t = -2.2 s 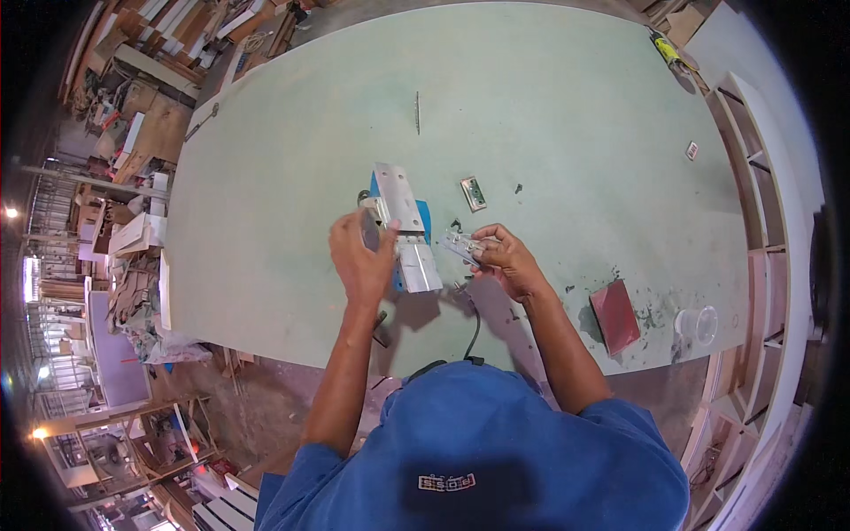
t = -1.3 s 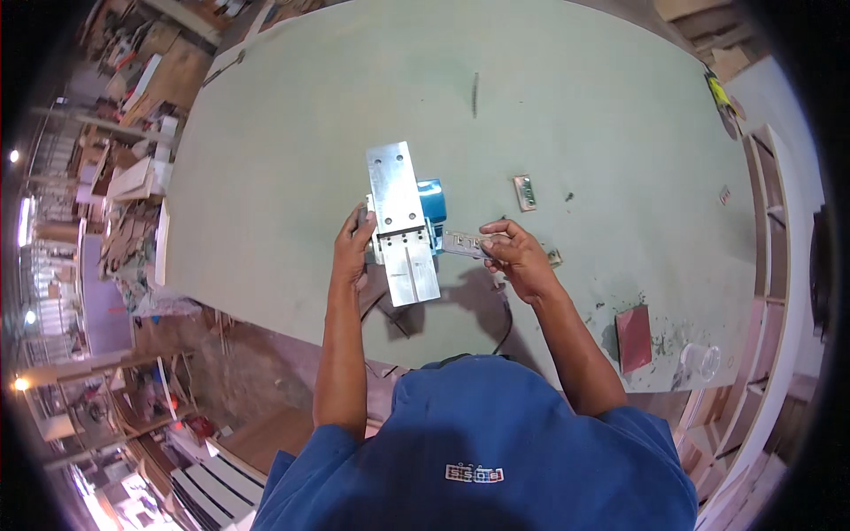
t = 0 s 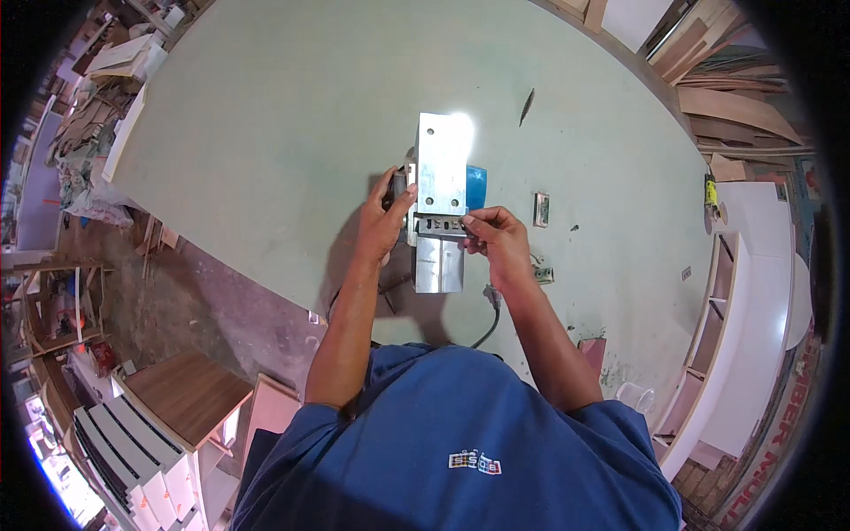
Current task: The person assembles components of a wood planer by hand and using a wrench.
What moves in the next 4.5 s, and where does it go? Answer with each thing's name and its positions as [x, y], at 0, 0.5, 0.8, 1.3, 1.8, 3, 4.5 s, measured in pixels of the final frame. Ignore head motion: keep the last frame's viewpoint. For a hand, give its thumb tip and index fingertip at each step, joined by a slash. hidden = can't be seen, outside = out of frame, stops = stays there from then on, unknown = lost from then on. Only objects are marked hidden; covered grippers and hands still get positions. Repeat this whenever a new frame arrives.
silver slotted planer blade assembly: [442, 227] [439, 217] [448, 213] [466, 212] [456, 213] [444, 211] [427, 212]
left hand: [415, 188]/[398, 171] [414, 184]/[397, 170] [410, 179]/[394, 169] [409, 178]/[394, 169] [408, 176]/[394, 165] [414, 178]/[399, 167] [389, 194]/[391, 181]
right hand: [467, 218]/[471, 218] [460, 209]/[465, 211] [474, 205]/[479, 209] [493, 206]/[497, 209] [482, 206]/[485, 207] [470, 205]/[471, 206] [453, 208]/[461, 206]

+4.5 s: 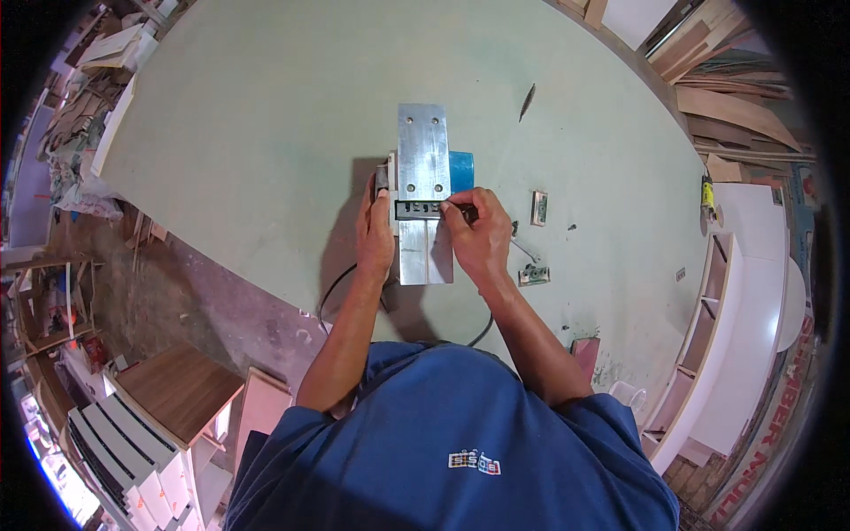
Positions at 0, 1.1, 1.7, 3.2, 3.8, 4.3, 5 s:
left hand: [382, 190]/[384, 177] [392, 188]/[390, 172] [391, 199]/[391, 179] [393, 190]/[391, 171] [390, 192]/[391, 172] [368, 203]/[384, 197] [374, 205]/[380, 188]
right hand: [448, 206]/[457, 204] [452, 220]/[462, 206] [459, 205]/[458, 202] [443, 212]/[430, 200] [444, 211]/[428, 201] [453, 211]/[462, 204] [445, 208]/[458, 205]

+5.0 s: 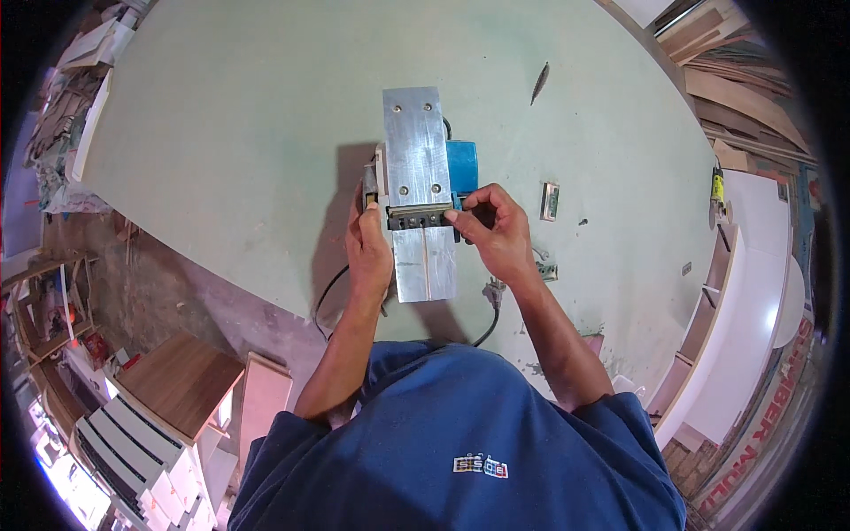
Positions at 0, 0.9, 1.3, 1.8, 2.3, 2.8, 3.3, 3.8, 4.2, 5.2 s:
blue electric planer with silver sole: [420, 195] [434, 200] [435, 201] [439, 199] [443, 199] [439, 199] [429, 196] [419, 192] [418, 190] [426, 190]
silver slotted planer blade assembly: [420, 216] [437, 224] [438, 225] [439, 224] [442, 226] [438, 226] [429, 215] [415, 212] [412, 207] [424, 207]
dark green blade clamp plate: [550, 200] [550, 200] [550, 200] [550, 200] [550, 200] [550, 200] [550, 200] [544, 197] [539, 195] [524, 204]
left hand: [371, 209]/[377, 185] [389, 212]/[376, 182] [390, 214]/[378, 183] [396, 208]/[382, 177] [398, 210]/[391, 178] [394, 210]/[389, 178] [384, 203]/[385, 177] [370, 199]/[383, 188] [368, 194]/[381, 190] [376, 195]/[389, 179]
right hand: [452, 213]/[466, 209] [437, 222]/[476, 201] [439, 222]/[476, 205] [450, 227]/[474, 197] [458, 225]/[461, 206] [445, 221]/[466, 199] [457, 206]/[473, 195] [519, 190]/[522, 187] [540, 205]/[553, 214] [536, 215]/[543, 209]

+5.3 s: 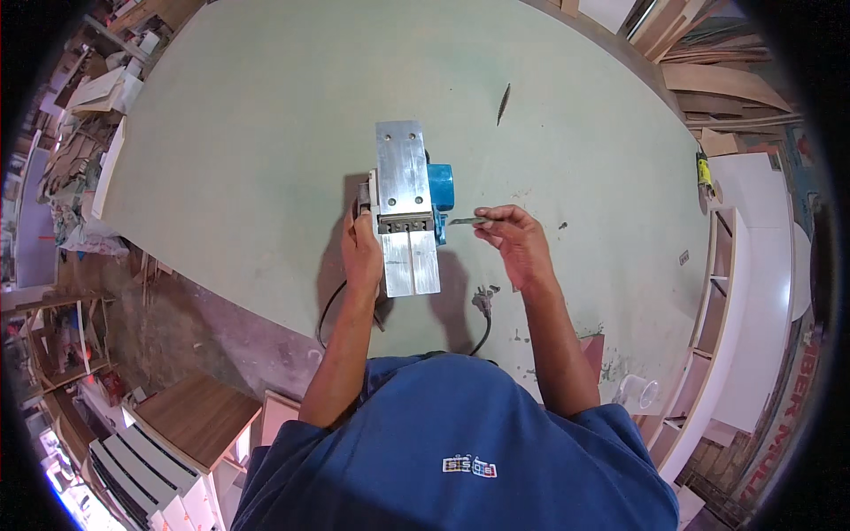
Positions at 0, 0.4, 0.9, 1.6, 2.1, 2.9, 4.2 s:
dark green blade clamp plate: [469, 222] [451, 218] [460, 214] [427, 222] [421, 221] [403, 224] [392, 231]
left hand: [364, 215]/[376, 202] [366, 214]/[377, 199] [364, 214]/[376, 202] [366, 214]/[376, 199] [365, 215]/[375, 201] [367, 211]/[370, 198] [387, 232]/[369, 212]
right hand: [491, 222]/[493, 212] [477, 212]/[481, 199] [479, 215]/[485, 203] [448, 222]/[456, 212] [443, 222]/[449, 213] [433, 226]/[432, 218] [429, 263]/[421, 246]

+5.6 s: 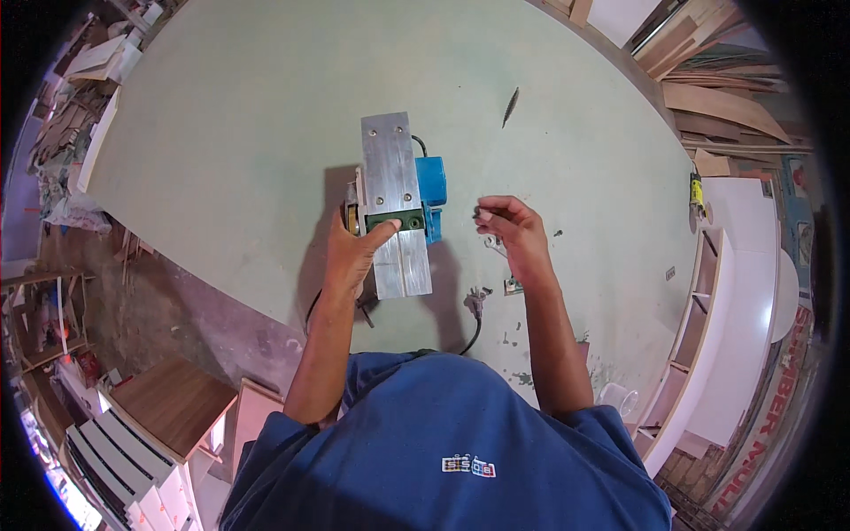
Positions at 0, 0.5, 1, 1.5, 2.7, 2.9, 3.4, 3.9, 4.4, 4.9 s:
blue electric planer with silver sole: [396, 204] [401, 203] [402, 202] [402, 204] [403, 201] [402, 202] [405, 204] [405, 206] [406, 208] [413, 210]
small dark bolt: [477, 214] [420, 219] [414, 220] [417, 221] [419, 217] [419, 218] [420, 219] [421, 223] [422, 223] [424, 231]
left hand: [397, 225]/[368, 199] [402, 223]/[371, 195] [406, 221]/[371, 191] [404, 217]/[376, 194] [407, 217]/[373, 191] [407, 214]/[370, 192] [409, 213]/[374, 191] [405, 219]/[370, 192] stops
right hand: [484, 215]/[481, 206] [429, 223]/[423, 214] [429, 225]/[422, 217] [428, 223]/[427, 219] [426, 216]/[438, 217] [421, 215]/[436, 214] [429, 223]/[433, 216] [432, 226]/[434, 218] [431, 224]/[433, 217] [434, 231]/[433, 225]

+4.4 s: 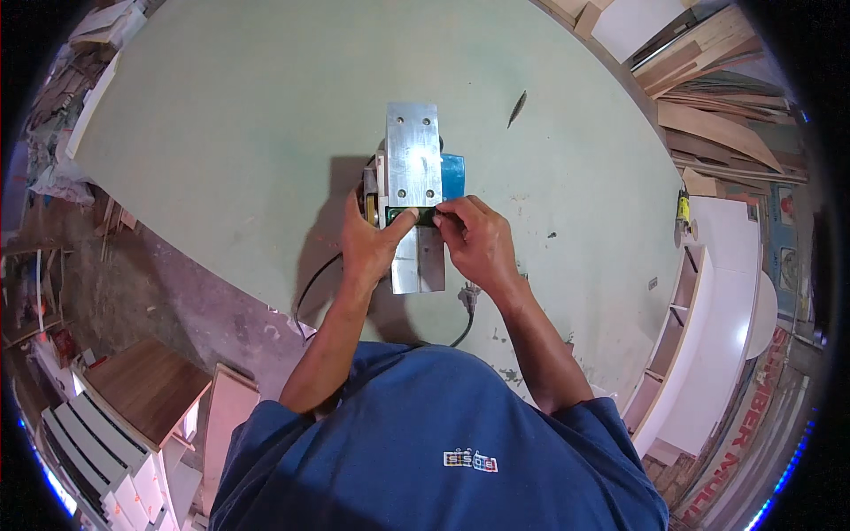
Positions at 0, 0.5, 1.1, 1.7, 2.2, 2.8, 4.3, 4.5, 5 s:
left hand: [413, 212]/[372, 183] [411, 216]/[378, 186] [414, 213]/[380, 180] [410, 209]/[381, 181] [412, 207]/[384, 180] [412, 206]/[386, 180] [410, 195]/[385, 179] [408, 191]/[385, 180] [413, 207]/[384, 178]

